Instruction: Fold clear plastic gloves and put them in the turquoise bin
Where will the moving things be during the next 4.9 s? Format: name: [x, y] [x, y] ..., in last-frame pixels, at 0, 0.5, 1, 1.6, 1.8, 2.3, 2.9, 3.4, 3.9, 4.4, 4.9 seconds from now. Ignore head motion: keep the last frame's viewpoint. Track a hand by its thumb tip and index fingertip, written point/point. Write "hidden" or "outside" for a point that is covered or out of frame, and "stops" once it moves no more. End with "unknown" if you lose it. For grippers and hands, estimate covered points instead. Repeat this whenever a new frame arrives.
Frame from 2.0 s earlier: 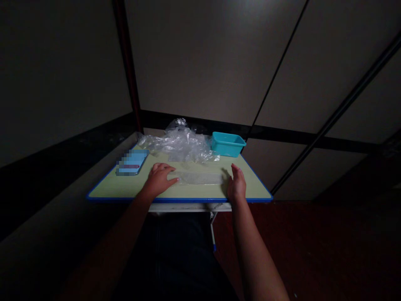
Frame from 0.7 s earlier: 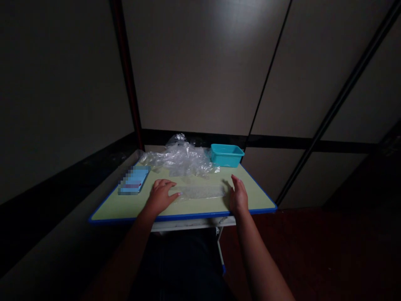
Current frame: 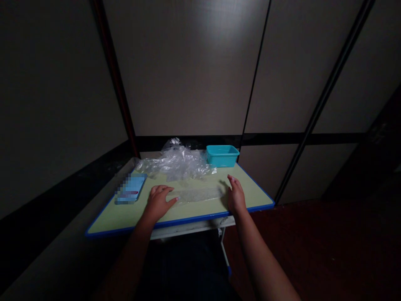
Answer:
right hand: [232, 179]/[229, 176] [231, 178]/[229, 176] [231, 178]/[229, 176] [231, 179]/[229, 177] [232, 179]/[228, 177] [231, 179]/[228, 176] [224, 181]/[223, 176] [212, 187]/[213, 179] [204, 194]/[206, 183] [213, 188]/[213, 178] [216, 194]/[210, 191]

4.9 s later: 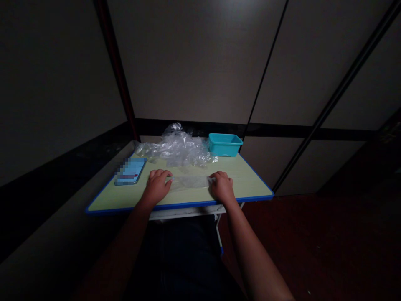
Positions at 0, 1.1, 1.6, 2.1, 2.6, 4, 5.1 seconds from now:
folded clear plastic glove: [192, 181] [192, 182] [192, 182] [192, 181] [192, 181] [187, 181] [183, 181]
left hand: [170, 180]/[172, 177] [174, 183]/[172, 178] [174, 184]/[174, 180] [174, 183]/[173, 177] [173, 181]/[171, 176] [172, 180]/[175, 171] [167, 188]/[171, 181]
right hand: [215, 182]/[210, 178] [213, 181]/[211, 179] [212, 181]/[210, 180] [213, 181]/[212, 177] [214, 181]/[212, 174] [207, 182]/[212, 168] [185, 182]/[191, 172]

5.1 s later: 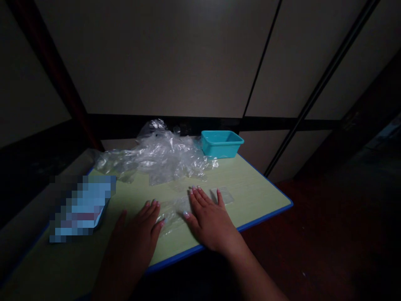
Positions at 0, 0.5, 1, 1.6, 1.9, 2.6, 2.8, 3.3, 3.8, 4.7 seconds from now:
folded clear plastic glove: [182, 209] [189, 205] [182, 209] stops
left hand: [156, 222]/[161, 206] [160, 220]/[161, 205] [168, 228]/[166, 222] [167, 229]/[164, 224] [168, 229]/[161, 227] [168, 227]/[164, 229] [166, 227]/[165, 227] [162, 223]/[158, 224] [151, 219]/[153, 224] [160, 232]/[165, 223]
right hand: [184, 211]/[188, 190] [218, 196]/[222, 181] [193, 220]/[192, 201] [193, 220]/[199, 211] stops

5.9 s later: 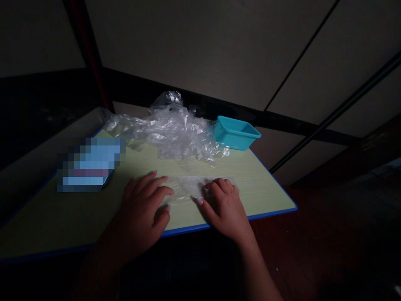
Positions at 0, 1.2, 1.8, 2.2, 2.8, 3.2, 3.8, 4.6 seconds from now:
left hand: [165, 207]/[172, 198] [161, 194]/[166, 196] [161, 194]/[167, 192] [159, 193]/[163, 196] [157, 192]/[160, 195] [158, 191]/[161, 190] [171, 199]/[171, 198] [160, 195]/[163, 194]
right hand: [200, 200]/[203, 190] [203, 200]/[204, 191] [187, 205]/[185, 198] [185, 212]/[180, 200] [184, 217]/[174, 205] [185, 215]/[176, 202] [189, 211]/[176, 202] [190, 213]/[176, 207]

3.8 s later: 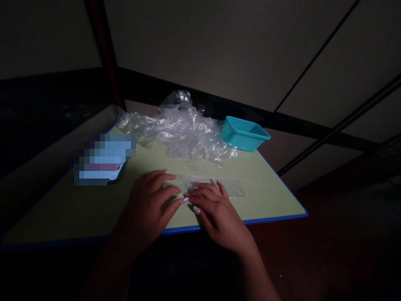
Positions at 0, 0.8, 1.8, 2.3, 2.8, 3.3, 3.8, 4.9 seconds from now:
left hand: [179, 197]/[179, 196] [169, 192]/[171, 192] [161, 189]/[166, 188] [161, 189]/[163, 189] [162, 193]/[167, 189] [178, 218]/[178, 198] [163, 212]/[163, 195] [165, 215]/[164, 198]
right hand: [196, 210]/[183, 200] [197, 212]/[184, 205] [185, 228]/[179, 197] [181, 234]/[177, 197] unknown

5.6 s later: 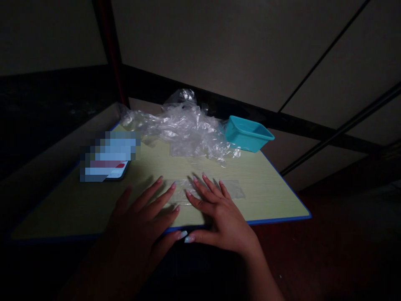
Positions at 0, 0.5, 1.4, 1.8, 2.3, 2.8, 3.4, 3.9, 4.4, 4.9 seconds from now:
folded clear plastic glove: [190, 191] [189, 191] [188, 189] [188, 190] [187, 191] [188, 191] [193, 191] [196, 191] [200, 190] [201, 193]
left hand: [176, 229]/[179, 216] [172, 222]/[174, 212] [174, 208]/[177, 199] [172, 219]/[177, 198] [169, 217]/[169, 196] [185, 222]/[183, 190] [185, 204]/[183, 173] [187, 201]/[182, 179] [185, 208]/[189, 179] [188, 205]/[190, 185]
right hand: [186, 242]/[184, 194] [189, 233]/[187, 199] [189, 237]/[182, 201] [188, 236]/[182, 203] [189, 234]/[183, 203] [190, 234]/[184, 204] [190, 228]/[185, 205] [192, 225]/[188, 212] [190, 232]/[185, 204] [194, 217]/[188, 193]

